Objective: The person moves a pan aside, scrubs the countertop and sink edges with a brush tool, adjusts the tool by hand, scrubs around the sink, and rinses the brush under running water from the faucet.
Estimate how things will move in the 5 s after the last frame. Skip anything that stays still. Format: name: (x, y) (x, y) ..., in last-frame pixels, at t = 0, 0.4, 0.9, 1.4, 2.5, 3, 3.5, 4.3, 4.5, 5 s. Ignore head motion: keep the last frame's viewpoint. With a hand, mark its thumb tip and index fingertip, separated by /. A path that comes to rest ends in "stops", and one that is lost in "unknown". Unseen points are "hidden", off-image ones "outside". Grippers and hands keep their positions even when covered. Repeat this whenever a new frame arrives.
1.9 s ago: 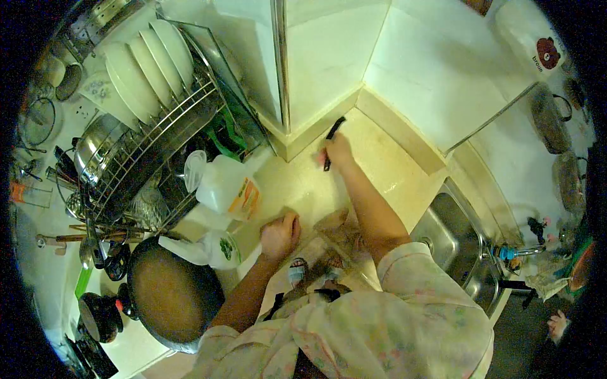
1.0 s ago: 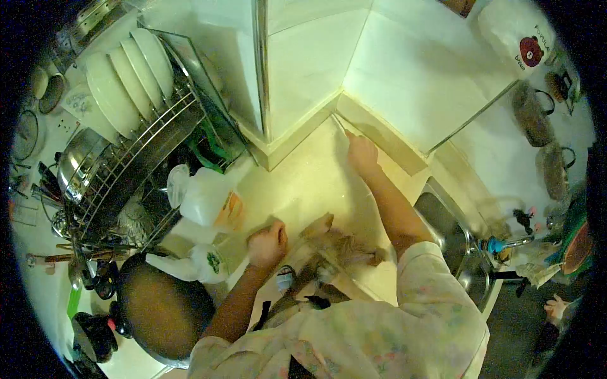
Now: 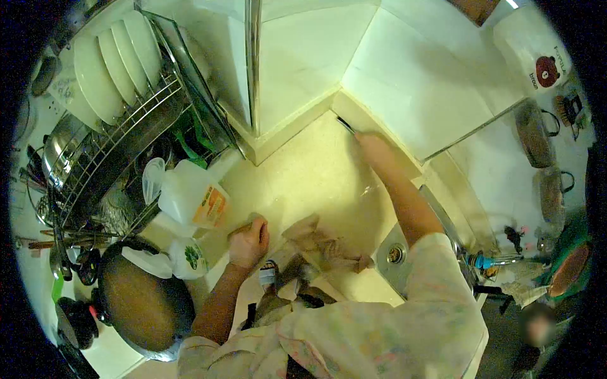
thin black crevice brush: (351, 130) (353, 127) (347, 122) (353, 127) (389, 165) (391, 169) (390, 169) (381, 162) (392, 170) (405, 186)
right hand: (364, 146)/(358, 136) (367, 141)/(362, 134) (362, 138)/(360, 130) (366, 140)/(363, 134) (395, 174)/(401, 168) (403, 188)/(398, 172) (403, 190)/(394, 170) (395, 178)/(387, 163) (404, 191)/(397, 177) (418, 207)/(411, 190)

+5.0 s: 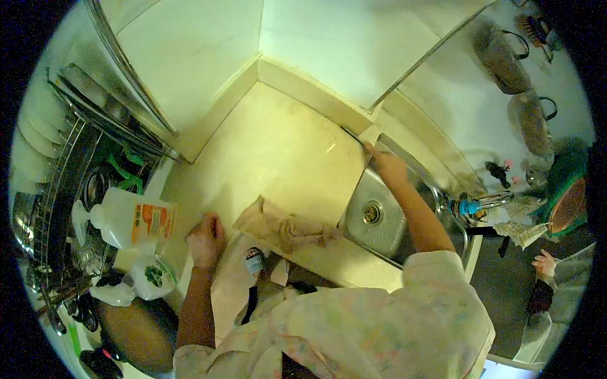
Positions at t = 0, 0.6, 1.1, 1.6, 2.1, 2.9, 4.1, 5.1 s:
thin black crevice brush: (358, 140) (362, 146) (361, 142) (332, 121) (310, 109) (341, 127) (341, 132) (306, 119)
right hand: (379, 160)/(366, 143) (383, 167)/(368, 149) (377, 154)/(374, 145) (349, 138)/(350, 136) (329, 124)/(330, 123) (354, 137)/(357, 140) (353, 142)/(352, 132) (323, 138)/(312, 124)

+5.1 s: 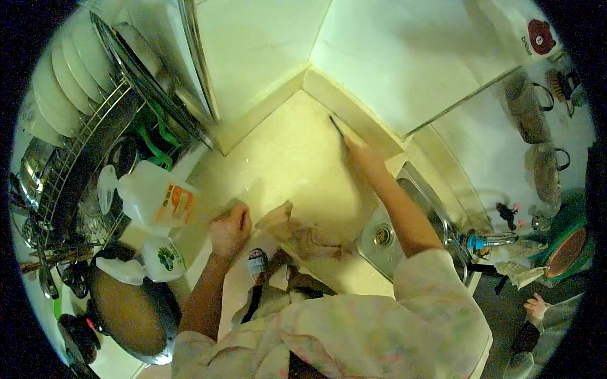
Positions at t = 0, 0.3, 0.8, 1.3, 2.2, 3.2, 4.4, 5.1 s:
thin black crevice brush: (341, 135) (330, 115) (331, 132) (332, 144) (326, 114) (334, 151) (338, 143) (320, 111)
right hand: (355, 156)/(346, 140) (345, 138)/(336, 123) (349, 153)/(337, 136) (348, 157)/(339, 139) (337, 136)/(328, 120) (342, 169)/(339, 155) (349, 159)/(344, 147) (331, 128)/(327, 117)

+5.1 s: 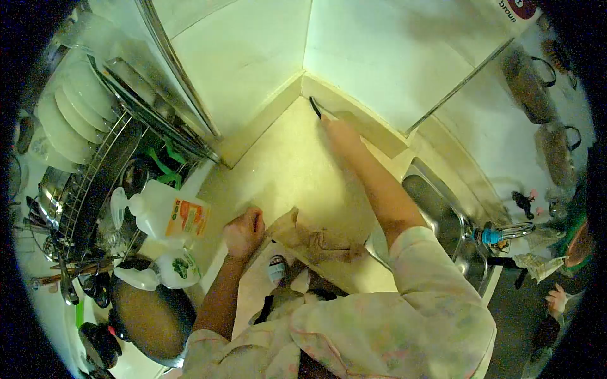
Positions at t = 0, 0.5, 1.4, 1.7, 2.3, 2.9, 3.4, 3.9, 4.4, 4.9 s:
thin black crevice brush: (320, 116) (320, 111) (342, 131) (352, 163) (337, 131) (321, 173) (365, 165) (371, 148) (369, 145) (357, 133)
right hand: (332, 131)/(327, 121) (328, 130)/(326, 116) (355, 154)/(347, 137) (365, 182)/(357, 165) (347, 150)/(341, 133) (338, 187)/(330, 169) (378, 191)/(368, 170) (383, 165)/(374, 149) (384, 166)/(371, 148) (374, 154)/(363, 140)

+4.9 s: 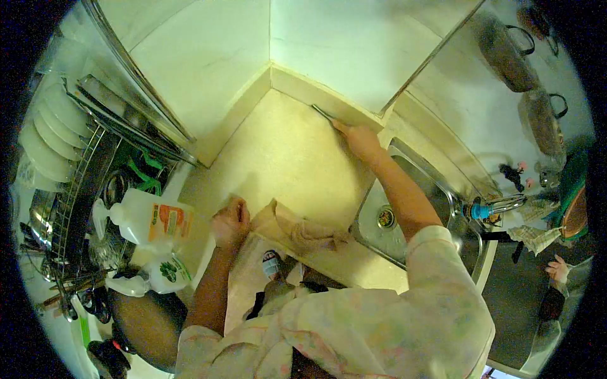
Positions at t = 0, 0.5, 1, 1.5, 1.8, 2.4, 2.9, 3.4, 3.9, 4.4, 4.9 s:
thin black crevice brush: (330, 118) (336, 124) (334, 130) (341, 156) (336, 143) (331, 132) (334, 139) (349, 158) (353, 140) (347, 131) (361, 150)
right hand: (350, 138)/(337, 125) (353, 142)/(342, 128) (347, 148)/(339, 135) (355, 167)/(347, 152) (354, 164)/(343, 145) (346, 146)/(335, 129) (352, 160)/(342, 142) (363, 173)/(353, 152) (370, 160)/(357, 145) (367, 149)/(351, 133) (379, 166)/(366, 150)

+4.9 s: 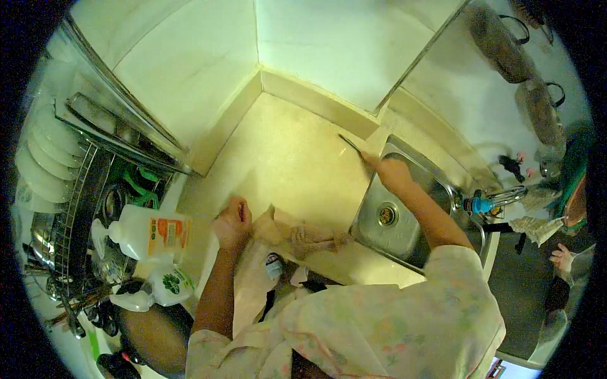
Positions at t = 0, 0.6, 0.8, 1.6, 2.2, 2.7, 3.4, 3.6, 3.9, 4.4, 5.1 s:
thin black crevice brush: (358, 150) (344, 140) (333, 140) (331, 132) (339, 164) (344, 169) (358, 141) (373, 151) (378, 149) (398, 155) (374, 134)
right hand: (377, 165)/(362, 149) (361, 157)/(348, 141) (351, 158)/(338, 142) (342, 156)/(336, 137) (354, 179)/(344, 163) (359, 184)/(349, 168) (379, 162)/(363, 144) (390, 171)/(374, 154) (395, 166)/(377, 151) (414, 175)/(403, 159) (374, 143)/(375, 132)

